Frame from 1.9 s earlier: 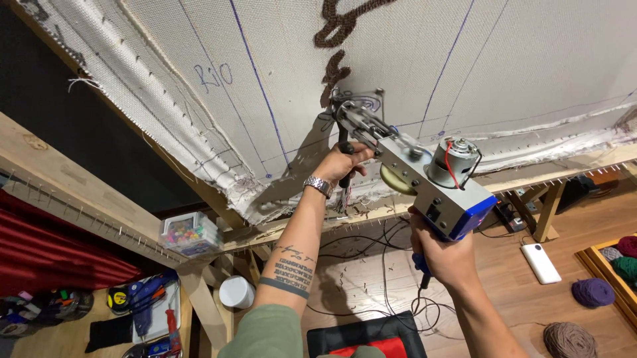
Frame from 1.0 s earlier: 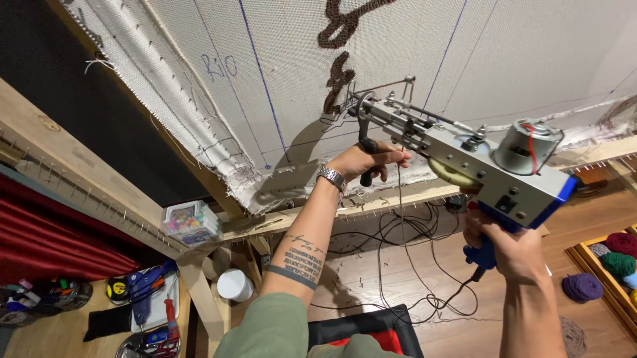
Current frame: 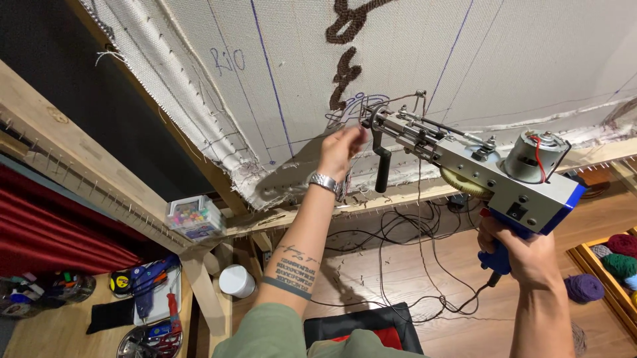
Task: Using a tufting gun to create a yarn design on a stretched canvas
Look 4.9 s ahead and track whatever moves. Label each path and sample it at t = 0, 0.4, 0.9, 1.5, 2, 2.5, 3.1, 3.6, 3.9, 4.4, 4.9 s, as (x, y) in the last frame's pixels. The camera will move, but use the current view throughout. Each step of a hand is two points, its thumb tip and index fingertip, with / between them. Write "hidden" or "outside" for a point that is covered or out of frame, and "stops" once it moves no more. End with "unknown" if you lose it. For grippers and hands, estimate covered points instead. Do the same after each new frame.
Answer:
silver and blue tufting gun: (480, 171) (465, 173) (455, 175) (375, 170) (313, 207) (341, 183) (423, 177) (430, 172) (434, 171) (456, 173) (458, 172)
brown yarn strand: (419, 184) (419, 184) (419, 184) (444, 272) (458, 155) (349, 227) (349, 227) (349, 227) (349, 227) (371, 213) (380, 201)
left hand: (358, 130)/(362, 132) (390, 168)/(394, 152) (384, 172)/(386, 175) (292, 193)/(291, 193) (283, 214)/(272, 226) (301, 194)/(300, 204) (348, 195)/(349, 196) (360, 195)/(347, 210) (367, 189)/(363, 192) (381, 181)/(379, 175) (393, 160)/(389, 167)
right hand: (489, 223)/(495, 220) (477, 220)/(479, 218) (461, 221)/(444, 198) (489, 289)/(499, 296) (466, 105)/(438, 95) (446, 219)/(416, 188) (434, 208)/(438, 205) (441, 202)/(446, 202) (446, 202)/(450, 204) (462, 208)/(467, 206) (460, 211)/(469, 214)

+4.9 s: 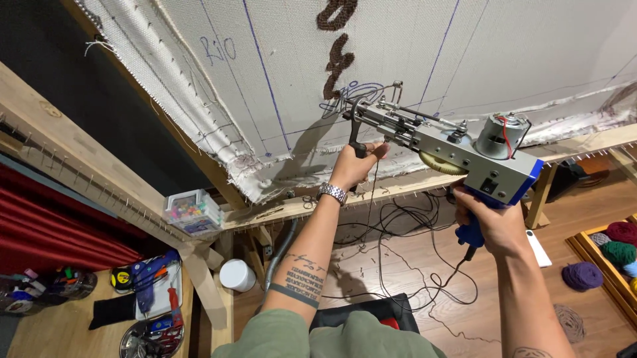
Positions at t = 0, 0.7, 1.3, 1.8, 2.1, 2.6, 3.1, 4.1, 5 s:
silver and blue tufting gun: (453, 156) (446, 150) (411, 143) (433, 153) (428, 151) (400, 147) (403, 146) (404, 136) (450, 153)
brown yarn strand: (374, 184) (369, 179) (365, 168) (371, 173) (372, 173) (363, 161) (363, 161) (363, 161) (376, 178)
left hand: (388, 145)/(385, 153) (383, 140)/(380, 143) (367, 135)/(365, 138) (377, 144)/(373, 143) (374, 143)/(370, 141) (355, 134)/(354, 132) (342, 132)/(340, 134) (344, 122)/(336, 122) (385, 145)/(392, 149)
right hand: (455, 194)/(464, 197) (448, 186)/(457, 187) (419, 185)/(429, 194) (435, 189)/(436, 204) (430, 191)/(435, 204) (403, 183)/(406, 178) (400, 185)/(398, 184) (398, 167)/(397, 184) (450, 195)/(458, 193)

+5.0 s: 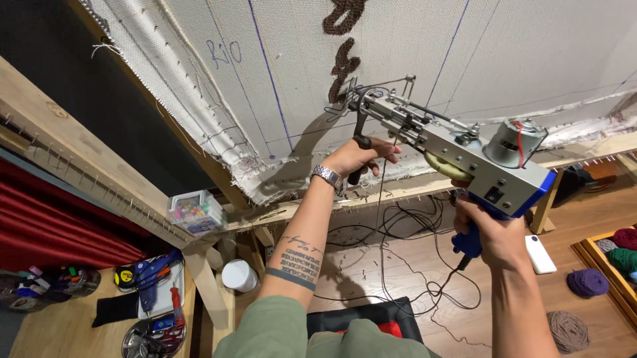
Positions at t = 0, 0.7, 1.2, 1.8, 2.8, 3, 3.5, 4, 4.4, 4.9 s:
silver and blue tufting gun: (458, 159) (460, 162) (451, 159) (431, 150) (414, 141) (416, 143) (427, 145) (468, 157) (477, 162) (454, 161)
brown yarn strand: (382, 184) (380, 191) (374, 188) (375, 177) (379, 158) (379, 158) (379, 158) (394, 173) (396, 179) (382, 188)
left hand: (391, 149)/(399, 154) (387, 163)/(392, 172) (379, 161)/(383, 171) (383, 146)/(380, 149) (364, 128)/(358, 126) (364, 132)/(359, 129) (378, 134)/(371, 125) (399, 150)/(403, 151) (401, 152)/(404, 156) (392, 162)/(391, 169)
right hand: (458, 202)/(466, 200) (461, 207)/(468, 207) (452, 200)/(458, 201) (435, 192)/(436, 190) (412, 180)/(409, 177) (416, 182)/(412, 180) (423, 182)/(423, 194) (467, 202)/(476, 202) (476, 204)/(477, 209) (459, 206)/(465, 205)

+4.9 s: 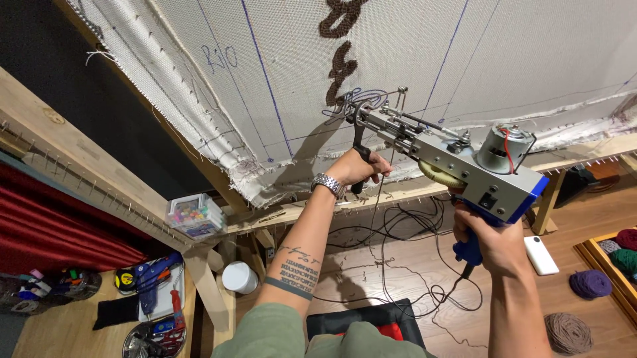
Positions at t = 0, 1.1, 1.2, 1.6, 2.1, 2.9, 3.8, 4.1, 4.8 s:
silver and blue tufting gun: (453, 166) (411, 150) (411, 149) (416, 145) (452, 157) (463, 167) (424, 151) (418, 148) (425, 144)
brown yarn strand: (379, 194) (376, 165) (376, 165) (376, 165) (388, 176) (385, 198) (377, 173) (377, 167) (384, 163)
left hand: (390, 167)/(390, 173) (365, 135)/(362, 137) (365, 135)/(361, 135) (366, 131)/(362, 129) (394, 147)/(394, 145) (399, 164)/(402, 168) (384, 141)/(380, 137) (375, 134)/(370, 133) (378, 133)/(375, 125)
right hand: (458, 211)/(463, 210) (412, 195)/(409, 190) (410, 192)/(406, 187) (415, 187)/(410, 182) (449, 201)/(452, 208) (465, 214)/(474, 209) (426, 190)/(431, 192) (420, 188)/(416, 188) (426, 189)/(425, 193)

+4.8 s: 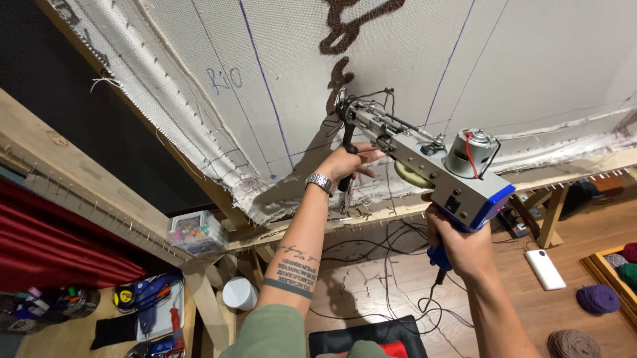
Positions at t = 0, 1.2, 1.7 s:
silver and blue tufting gun: (430, 169) (459, 186) (440, 177)
brown yarn strand: (389, 189) (381, 213) (387, 201)
left hand: (381, 156)/(379, 147) (391, 188)/(397, 191) (394, 169)/(388, 164)
right hand: (432, 216)/(431, 221) (465, 235)/(470, 230) (444, 220)/(450, 232)

